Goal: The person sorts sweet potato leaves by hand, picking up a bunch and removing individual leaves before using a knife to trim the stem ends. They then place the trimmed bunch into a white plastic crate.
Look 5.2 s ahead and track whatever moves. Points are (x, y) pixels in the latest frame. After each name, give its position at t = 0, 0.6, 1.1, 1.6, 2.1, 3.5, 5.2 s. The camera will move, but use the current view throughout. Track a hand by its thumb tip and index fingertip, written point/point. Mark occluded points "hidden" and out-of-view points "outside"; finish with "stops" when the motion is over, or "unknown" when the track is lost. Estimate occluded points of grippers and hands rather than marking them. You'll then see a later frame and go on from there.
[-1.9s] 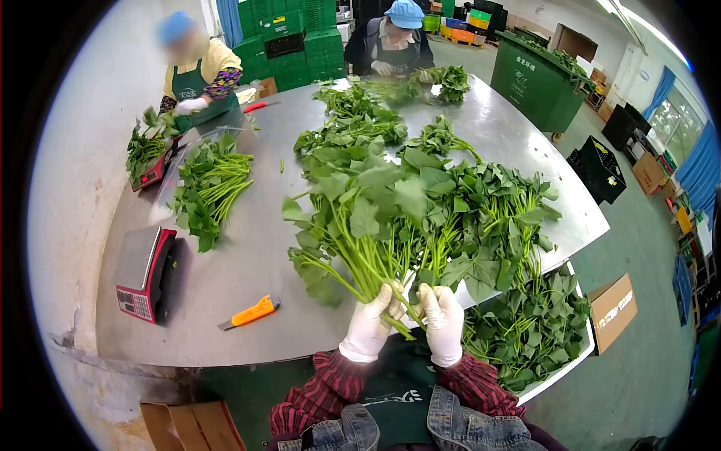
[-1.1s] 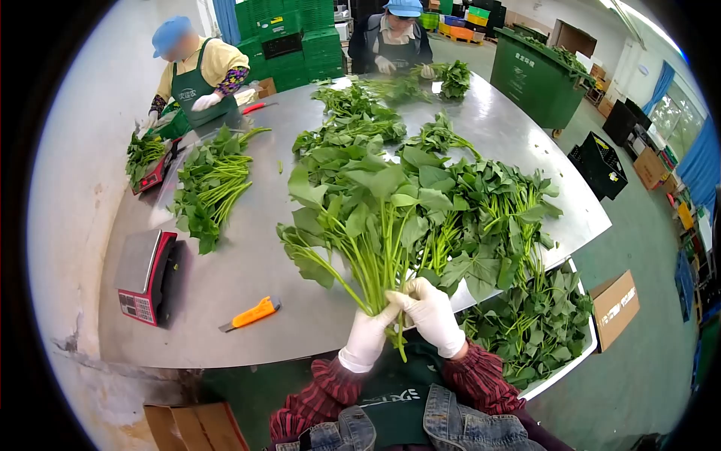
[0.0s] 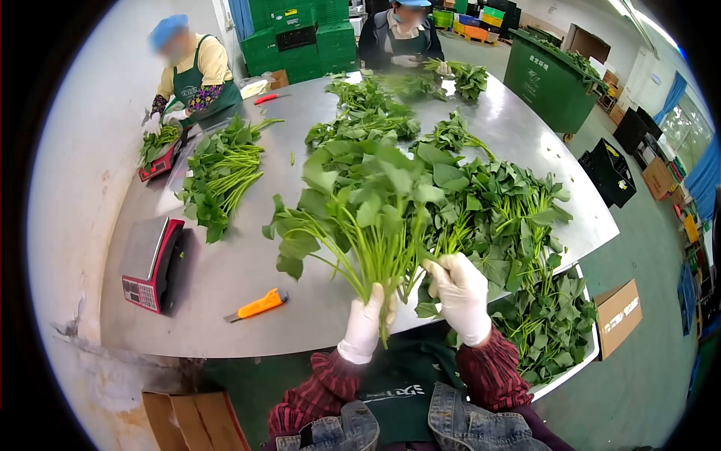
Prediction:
large bunch of sweet potato leaves: (363, 225) (367, 219) (271, 247) (250, 244) (280, 227) (303, 233) (275, 242)
leafy sweet potato sprig: hidden hidden hidden (416, 196) (449, 167) (346, 206) hidden
left hand: (384, 287)/(397, 291) (392, 290)/(397, 292) (316, 269)/(321, 266) (302, 273)/(304, 270) (345, 269)/(346, 267) (341, 274)/(337, 270) (317, 272)/(326, 268)
right hand: (429, 266)/(435, 268) (403, 309)/(417, 310) (487, 288)/(492, 287) (427, 249)/(434, 250) (422, 255)/(438, 256) (463, 268)/(460, 271) (542, 298)/(550, 300)

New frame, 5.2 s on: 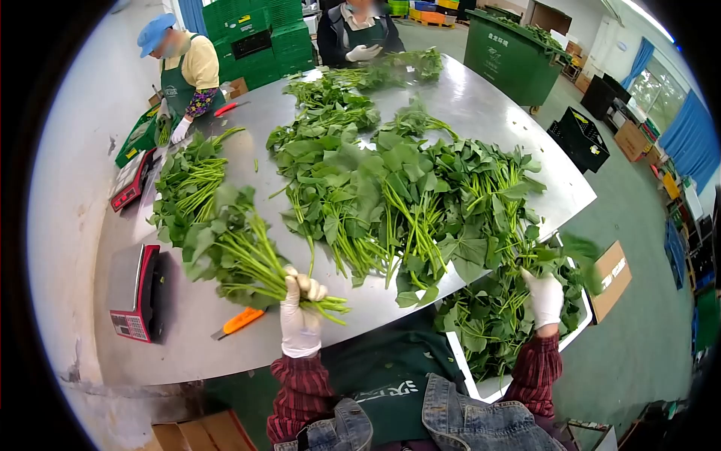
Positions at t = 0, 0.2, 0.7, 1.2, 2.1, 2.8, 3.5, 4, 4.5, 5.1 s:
large bunch of sweet potato leaves: (242, 254) (260, 246) (258, 247) (257, 248) (275, 222) (301, 227) (334, 219) (338, 230) (328, 227) (262, 230)
leafy sweet potato sprig: hidden hidden (406, 189) (428, 188) (353, 154) hidden hidden hidden hidden hidden
right hand: (523, 272)/(533, 273) (494, 268)/(502, 278) (429, 224)/(437, 228) (472, 210)/(482, 218) (390, 256)/(398, 256) (454, 274)/(451, 276) (375, 267)/(376, 268) (382, 273)/(385, 270) (423, 273)/(422, 285) (438, 245)/(428, 255)

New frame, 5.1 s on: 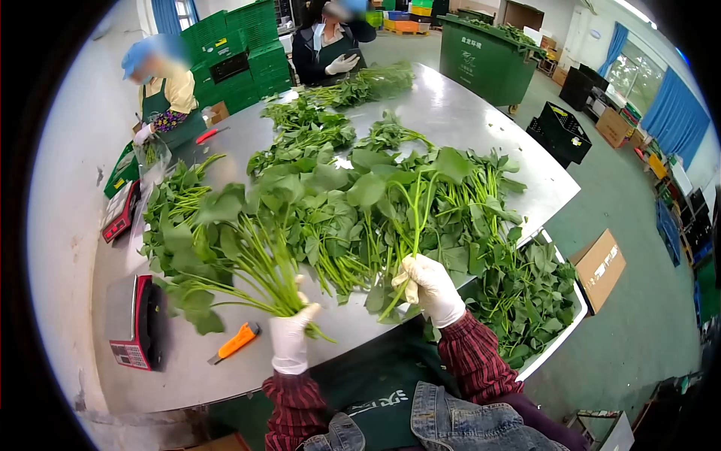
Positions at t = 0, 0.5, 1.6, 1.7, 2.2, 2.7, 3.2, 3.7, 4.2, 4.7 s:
large bunch of sweet potato leaves: (242, 257) (299, 247) (243, 282) (243, 279) (261, 254) (269, 252) (282, 256) (232, 271) (263, 263) (241, 272)
leafy sweet potato sprig: (415, 203) (331, 230) hidden hidden hidden hidden hidden hidden hidden hidden
leafy sweet potato sprig: hidden hidden (391, 184) (384, 190) (336, 226) (317, 249) hidden hidden hidden hidden
left hand: (315, 304)/(301, 283) (343, 316)/(337, 302) (314, 309)/(302, 296) (317, 309)/(305, 295) (342, 284)/(325, 271) (314, 287)/(302, 273) (346, 296)/(333, 280) (286, 277)/(280, 268) (312, 287)/(306, 275) (305, 291)/(299, 280)
right hand: (411, 258)/(403, 269) (347, 311)/(344, 304) (415, 286)/(413, 297) (410, 289)/(409, 300) (378, 323)/(384, 325) (368, 338)/(374, 330) (349, 284)/(351, 291) (476, 305)/(479, 296) (372, 351)/(371, 352) (469, 302)/(455, 305)

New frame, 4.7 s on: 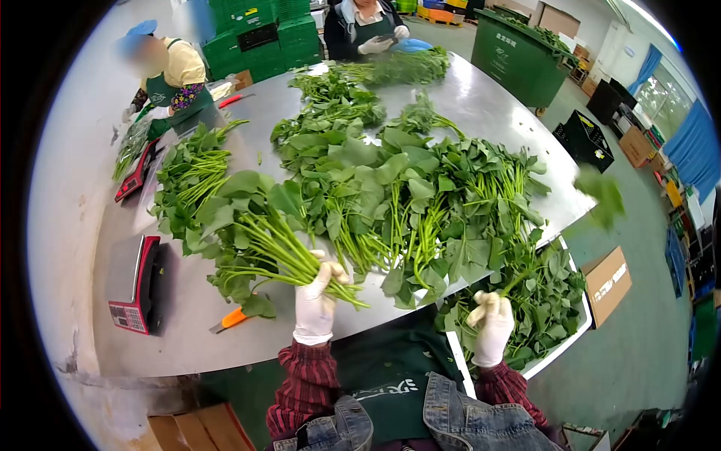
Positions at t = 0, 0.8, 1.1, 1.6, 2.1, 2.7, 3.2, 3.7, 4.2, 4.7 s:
large bunch of sweet potato leaves: (261, 239) (246, 247) (254, 243) (265, 224) (288, 224) (315, 229) (302, 222) (336, 232) (318, 228) (304, 220)
leafy sweet potato sprig: hidden (427, 170) (490, 71) (365, 189) (367, 197) hidden hidden hidden hidden hidden
left hand: (327, 266)/(322, 254) (308, 271)/(303, 260) (315, 269)/(310, 255) (345, 267)/(334, 255) (365, 276)/(349, 262) (363, 282)/(351, 267) (344, 267)/(342, 253) (375, 290)/(378, 268) (370, 279)/(361, 264) (357, 271)/(359, 260)
right hand: (492, 296)/(476, 297) (458, 202)/(453, 210) (482, 182)/(476, 190) (379, 259)/(389, 267) (375, 251)/(377, 270) (369, 262)/(371, 265) (504, 265)/(499, 280) (406, 280)/(401, 290) (388, 278)/(393, 285) (513, 294)/(524, 301)

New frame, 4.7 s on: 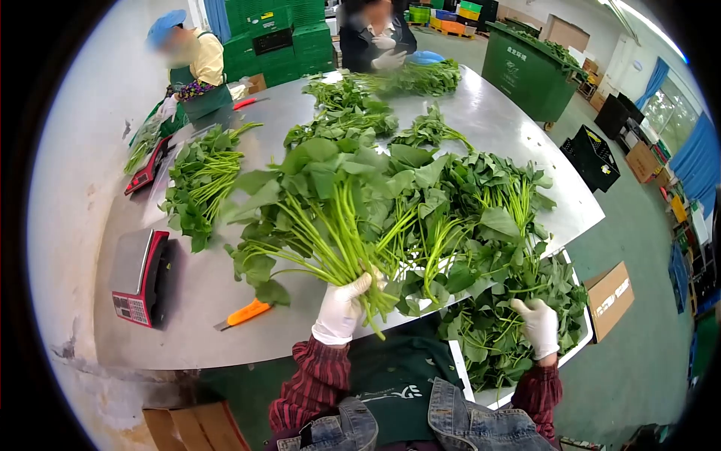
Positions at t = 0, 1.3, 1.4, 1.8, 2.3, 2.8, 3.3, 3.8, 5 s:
large bunch of sweet potato leaves: (318, 223) (340, 225) (339, 227) (344, 229) (330, 232) (329, 228) (337, 232) (322, 238) (267, 245)
left hand: (367, 274)/(369, 264) (396, 300)/(389, 279) (395, 300)/(389, 281) (389, 295)/(388, 282) (386, 292)/(380, 276) (383, 295)/(375, 277) (387, 305)/(380, 280) (357, 281)/(362, 265) (324, 279)/(324, 268)
right hand: (515, 304)/(527, 311) (401, 258)/(405, 248) (400, 260)/(409, 255) (391, 262)/(394, 272) (391, 271)/(403, 277) (382, 310)/(391, 307) (396, 264)/(405, 255) (417, 279)/(402, 264) (428, 262)/(441, 272)

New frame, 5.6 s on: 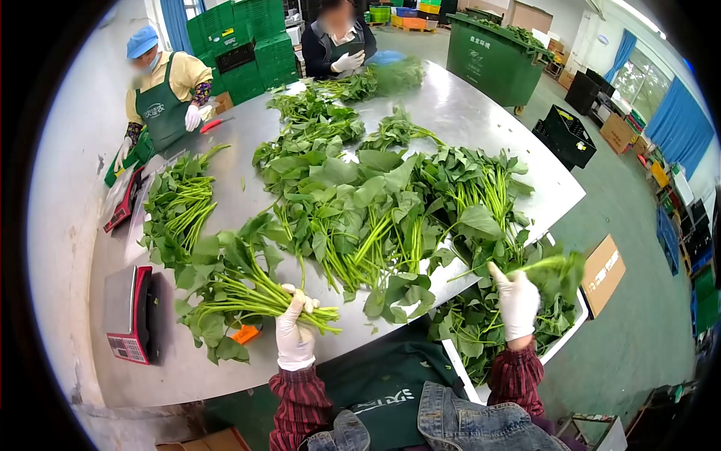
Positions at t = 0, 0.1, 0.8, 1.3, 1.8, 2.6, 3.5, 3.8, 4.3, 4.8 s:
large bunch of sweet potato leaves: (239, 291) (240, 291) (233, 283) (220, 276) (235, 262) (230, 278) (229, 267) (232, 272) (231, 270) (225, 274)
leafy sweet potato sprig: (550, 271) (535, 284) hidden hidden hidden hidden hidden hidden hidden hidden
long-stemmed sweet potato sprig: hidden hidden (372, 130) (323, 182) (297, 219) (236, 243) (237, 229) (237, 233) (239, 234) (230, 238)
left hand: (297, 296)/(291, 290) (302, 297)/(295, 288) (295, 299)/(289, 292) (315, 293)/(304, 284) (325, 295)/(315, 284) (285, 292)/(287, 284) (307, 311)/(305, 291) (304, 308)/(301, 293) (300, 308)/(296, 295) (296, 309)/(290, 295)
right hand: (489, 270)/(502, 284) (446, 271)/(454, 289) (347, 242)/(356, 263) (336, 301)/(354, 314) (343, 325)/(349, 324) (459, 295)/(455, 302) (444, 279)/(454, 284) (421, 269)/(442, 274) (437, 233)/(443, 237) (452, 213)/(463, 209)

